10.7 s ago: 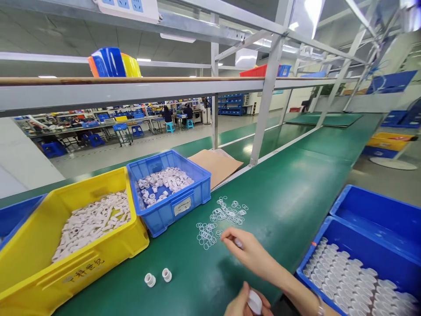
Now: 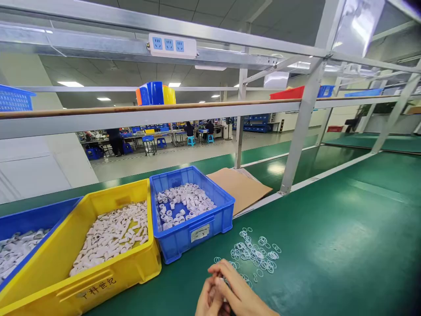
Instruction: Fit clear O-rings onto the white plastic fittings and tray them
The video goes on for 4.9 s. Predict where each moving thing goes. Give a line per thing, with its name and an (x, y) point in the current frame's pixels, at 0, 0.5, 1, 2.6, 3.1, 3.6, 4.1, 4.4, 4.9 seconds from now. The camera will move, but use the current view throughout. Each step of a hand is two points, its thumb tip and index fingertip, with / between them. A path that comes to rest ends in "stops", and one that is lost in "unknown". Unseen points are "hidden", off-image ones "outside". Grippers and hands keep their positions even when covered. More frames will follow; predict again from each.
white threaded plastic fitting: hidden (212, 272) (215, 277) hidden hidden (163, 258) (214, 297) (215, 302) (207, 285)
white plastic tube: hidden hidden hidden hidden hidden (177, 251) (223, 282) (221, 296) (210, 280)
left hand: (220, 287)/(224, 279) (213, 273)/(213, 269) (216, 277)/(217, 272) (142, 218)/(139, 220) unknown
right hand: (219, 276)/(212, 275) (239, 244)/(236, 244) (232, 246)/(232, 251) unknown

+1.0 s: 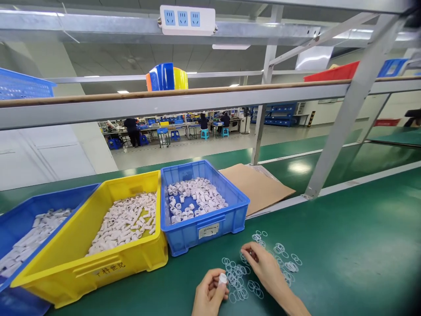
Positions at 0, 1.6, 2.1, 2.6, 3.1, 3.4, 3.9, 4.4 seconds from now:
white threaded plastic fitting: (222, 280) hidden hidden (167, 256) (219, 307) (220, 311) (212, 289) (215, 293)
white plastic tube: hidden hidden hidden (182, 251) (231, 292) (227, 307) (217, 284) (221, 285)
left hand: (224, 281)/(224, 274) (150, 210)/(148, 211) unknown

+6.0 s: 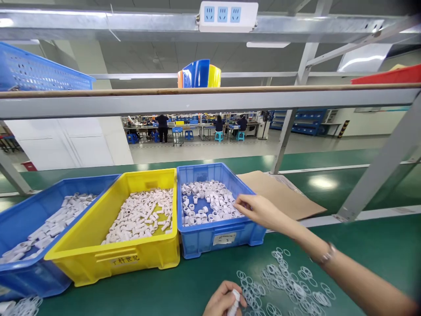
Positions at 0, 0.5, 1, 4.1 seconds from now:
right hand: (236, 206)/(238, 213) (202, 208)/(201, 205) (235, 222)/(234, 217) outside

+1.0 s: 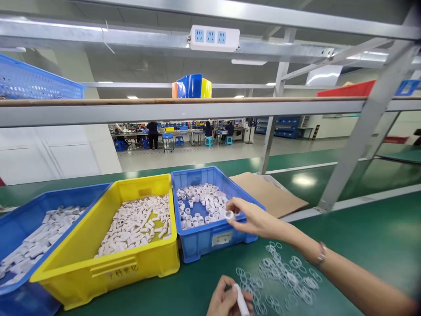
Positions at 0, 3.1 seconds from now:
left hand: (236, 285)/(234, 293) outside
right hand: (233, 220)/(231, 216) outside

